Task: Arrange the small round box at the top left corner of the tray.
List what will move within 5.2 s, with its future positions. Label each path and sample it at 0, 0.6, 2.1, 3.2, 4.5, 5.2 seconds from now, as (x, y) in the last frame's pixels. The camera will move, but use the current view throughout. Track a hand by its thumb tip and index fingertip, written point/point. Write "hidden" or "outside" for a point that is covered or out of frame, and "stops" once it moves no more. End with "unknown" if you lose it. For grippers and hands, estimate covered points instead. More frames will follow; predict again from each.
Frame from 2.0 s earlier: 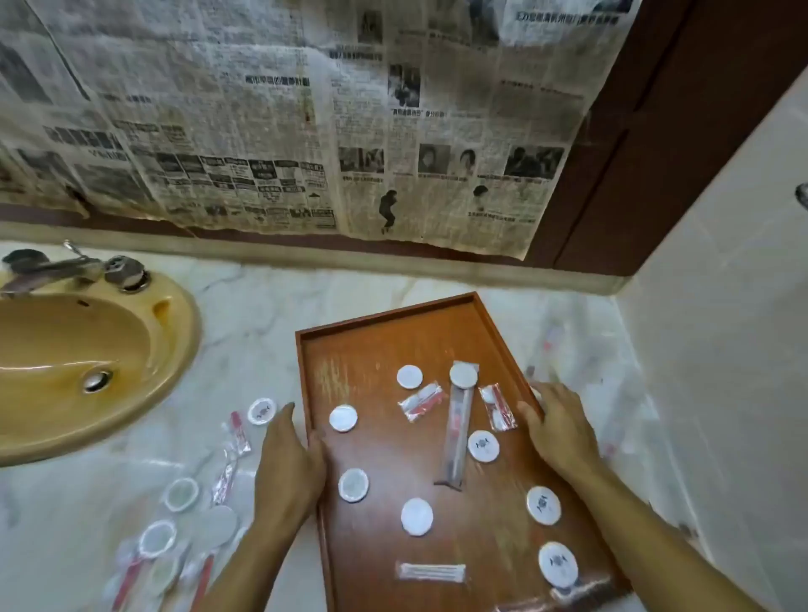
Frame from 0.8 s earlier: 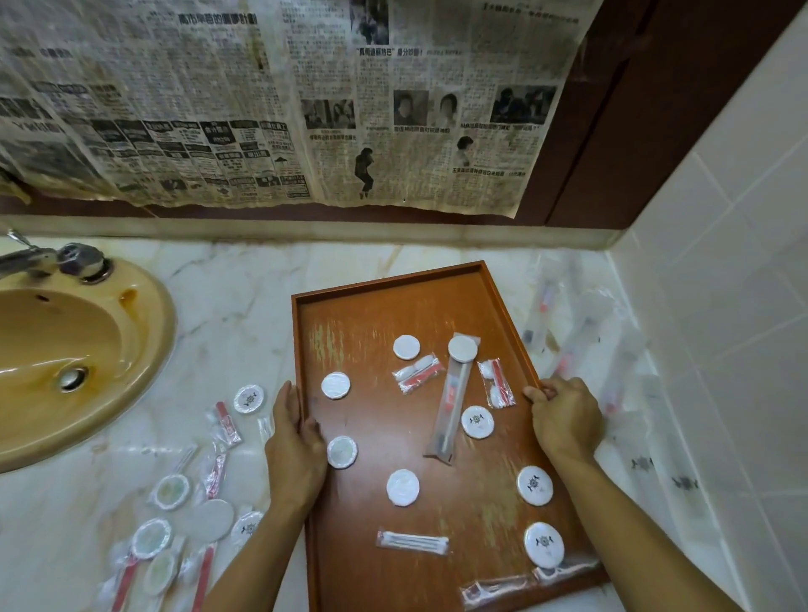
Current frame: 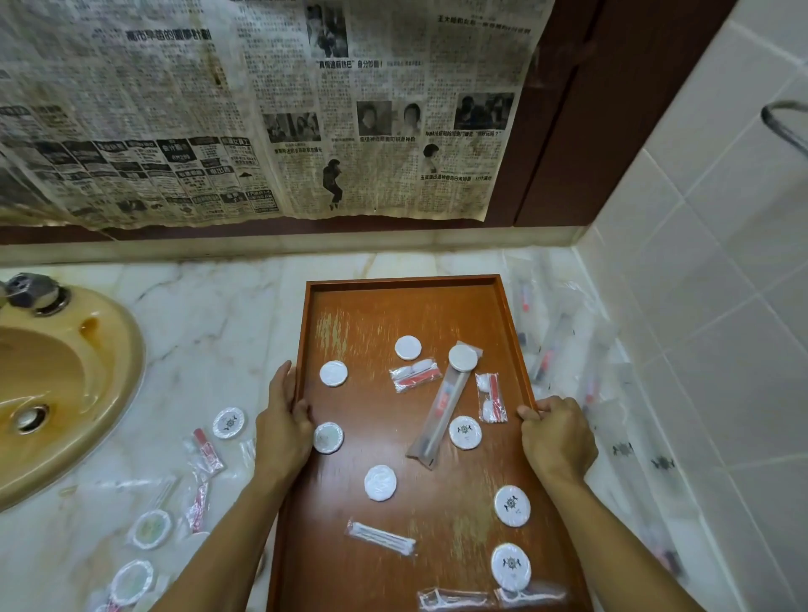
brown wooden tray: (419, 444) (418, 443) (424, 421) stops
small round white box: (408, 347) (408, 347) (377, 267) (313, 267) (319, 274) (319, 279)
round white box with black logo: (463, 357) (463, 357) (447, 286) (365, 275) (368, 280) (348, 283)
left hand: (298, 405)/(288, 364) (298, 402)/(286, 366) (387, 310)/(394, 319) (325, 306)/(319, 308) (321, 306)/(323, 304) (324, 305)/(322, 298)
right hand: (525, 403)/(535, 406) (524, 403)/(537, 404) (460, 321)/(446, 313) (384, 305)/(381, 301) (379, 300)/(376, 296) (359, 299)/(361, 305)

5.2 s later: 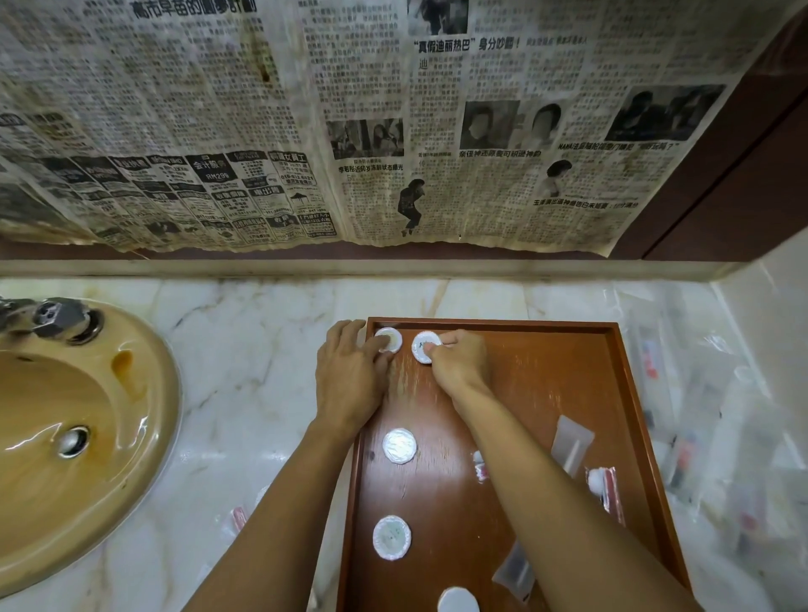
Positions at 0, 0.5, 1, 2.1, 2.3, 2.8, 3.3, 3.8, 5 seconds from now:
small round white box: (399, 445) (399, 445) (399, 445) (399, 445) (409, 444) (416, 449) (423, 440) (396, 405) (394, 340)
round white box with black logo: (569, 556) (569, 556) (569, 556) (569, 556) (569, 556) (573, 557) (552, 508) (462, 416) (430, 356)
left hand: (386, 351)/(384, 342) (387, 357)/(383, 345) (386, 358)/(381, 345) (422, 439)/(400, 424) (416, 442)/(400, 428) (432, 460)/(420, 439) (426, 450)/(433, 431) (391, 409)/(396, 403) (379, 345)/(380, 334)
right hand: (431, 349)/(433, 356) (427, 342)/(427, 348) (418, 352)/(426, 336) (535, 411)/(528, 384) (580, 477)/(560, 444) (570, 584)/(567, 530) (544, 525)/(538, 481) (455, 433)/(456, 382) (425, 367)/(422, 342)

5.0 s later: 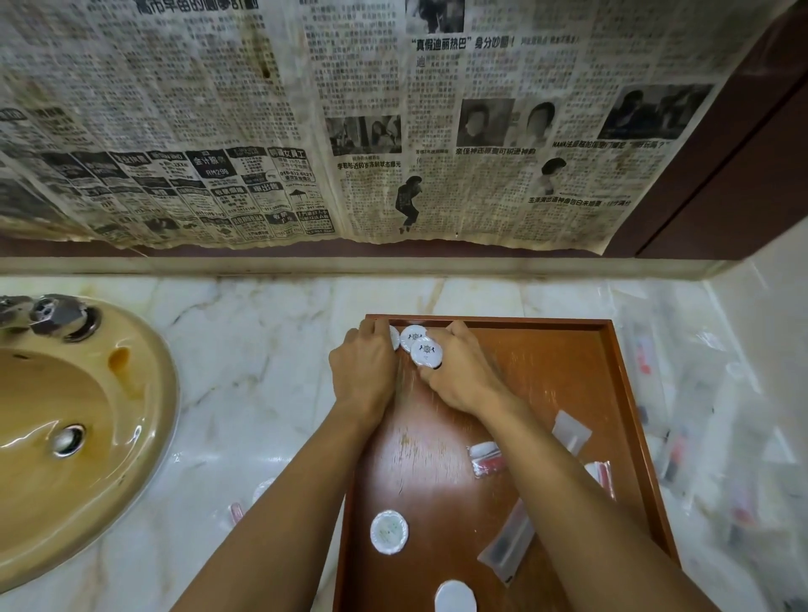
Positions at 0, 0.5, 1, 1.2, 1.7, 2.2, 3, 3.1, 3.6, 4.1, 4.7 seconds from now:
round white box with black logo: (427, 352) (431, 341) (421, 342) (418, 340) (416, 337) stops
small round white box: (389, 531) (389, 531) (389, 531) (389, 531) (389, 531) (389, 531) (389, 531) (401, 531) (397, 535) (402, 539) (400, 510)
round white box with black logo: outside outside outside outside outside outside outside outside outside outside (493, 530)
left hand: (376, 342)/(378, 331) (389, 353)/(378, 340) (387, 347)/(375, 335) (387, 346)/(377, 334) (387, 349)/(377, 335) (387, 349)/(378, 333) (415, 517)/(400, 493) (410, 532)/(399, 499) (397, 550)/(384, 535) (413, 554)/(399, 518) (417, 526)/(411, 479)
right hand: (422, 363)/(419, 339) (432, 355)/(434, 341) (421, 354)/(419, 341) (416, 353)/(424, 326) (415, 349)/(426, 325) (414, 349)/(424, 322) (543, 458)/(554, 427) (568, 499)/(573, 474) outside outside (473, 556)/(483, 505)

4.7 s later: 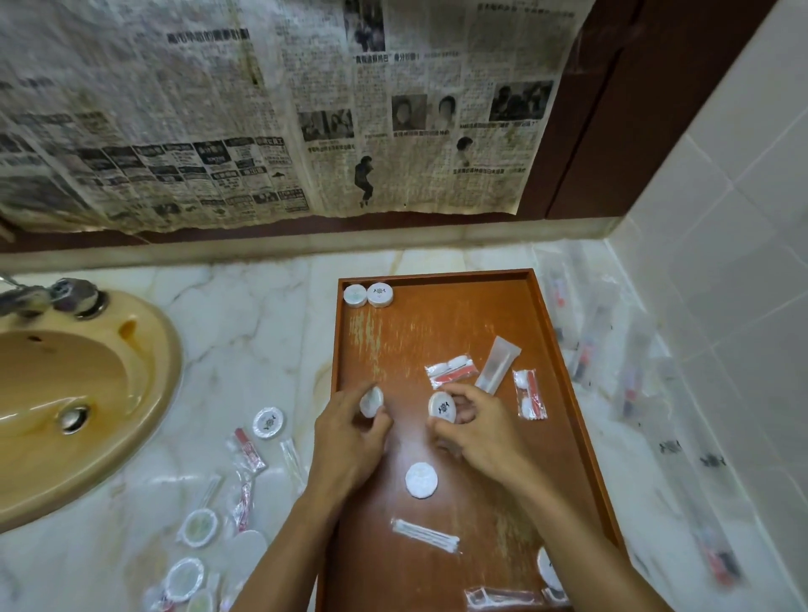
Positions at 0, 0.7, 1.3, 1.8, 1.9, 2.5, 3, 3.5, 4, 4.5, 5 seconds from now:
small round white box: (371, 401) (348, 310) (352, 286) stops
round white box with black logo: (442, 406) (405, 318) (392, 287) (391, 289) (391, 291) (390, 291) (388, 288) (386, 288) (379, 289) stops
left hand: (386, 411)/(379, 379) (347, 310)/(346, 309) (352, 289)/(355, 299) (351, 293)/(353, 303) (350, 293)/(356, 307) (355, 302)/(345, 294) (358, 297)/(343, 295) (358, 297)/(341, 296) (358, 298)/(342, 296) (360, 295)/(342, 292) (352, 298)/(343, 298)
right hand: (427, 424)/(434, 391) (394, 326)/(400, 314) (396, 287)/(397, 280) (394, 290)/(396, 282) (393, 290)/(395, 283) (393, 291)/(394, 285) (392, 286)/(393, 280) (387, 286)/(392, 280) (378, 287)/(383, 282) (382, 287)/(386, 283) (415, 291)/(417, 287)

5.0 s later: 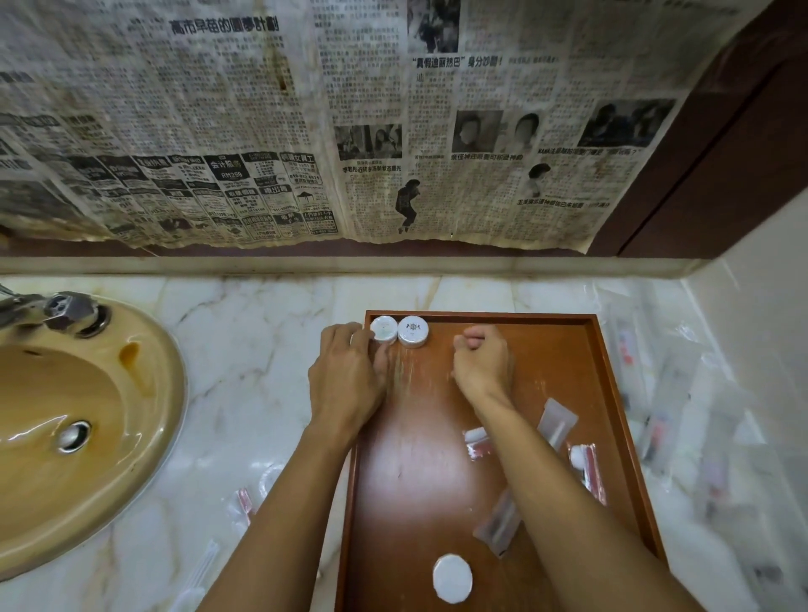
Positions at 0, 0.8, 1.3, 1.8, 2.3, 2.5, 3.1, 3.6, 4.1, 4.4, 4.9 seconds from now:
small round white box: (452, 578) (454, 559) (475, 558) (469, 524) (413, 454) (385, 410) (385, 328) stops
round white box with black logo: hidden outside outside outside (506, 474) (474, 432) (432, 340) (433, 338) (434, 325) (428, 326) (415, 327)
left hand: (382, 345)/(372, 341) (478, 601)/(457, 545) (507, 606)/(485, 572) (475, 560)/(494, 538) (411, 471)/(412, 462) (376, 412)/(385, 403) (374, 318)/(377, 324) (374, 313)/(368, 308) (392, 328)/(381, 312) stops
right hand: (456, 336)/(458, 332) outside outside outside/(575, 587) (487, 494)/(497, 444) (459, 442)/(466, 402) (421, 349)/(423, 324) (423, 345)/(425, 321) (422, 334)/(442, 300) (418, 336)/(438, 302) (407, 332)/(429, 301)

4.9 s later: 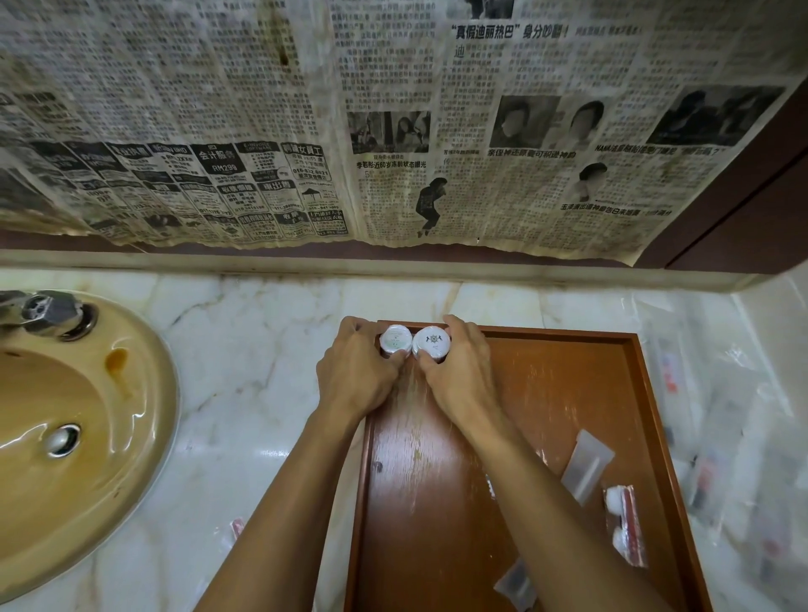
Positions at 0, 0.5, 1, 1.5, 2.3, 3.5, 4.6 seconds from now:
small round white box: hidden hidden hidden hidden outside (371, 488) (396, 391)
round white box with black logo: (277, 518) (277, 518) (277, 518) (277, 518) hidden (443, 482) (448, 406)
left hand: (405, 344)/(390, 323) (405, 344)/(389, 323) (405, 344)/(388, 322) (351, 347)/(333, 330) outside (390, 506)/(373, 469) (402, 395)/(383, 381)
right hand: (423, 349)/(447, 313) (412, 353)/(437, 328) (418, 351)/(437, 324) (422, 367)/(441, 340) (275, 531)/(261, 515) (426, 499)/(435, 448) (453, 424)/(435, 373)

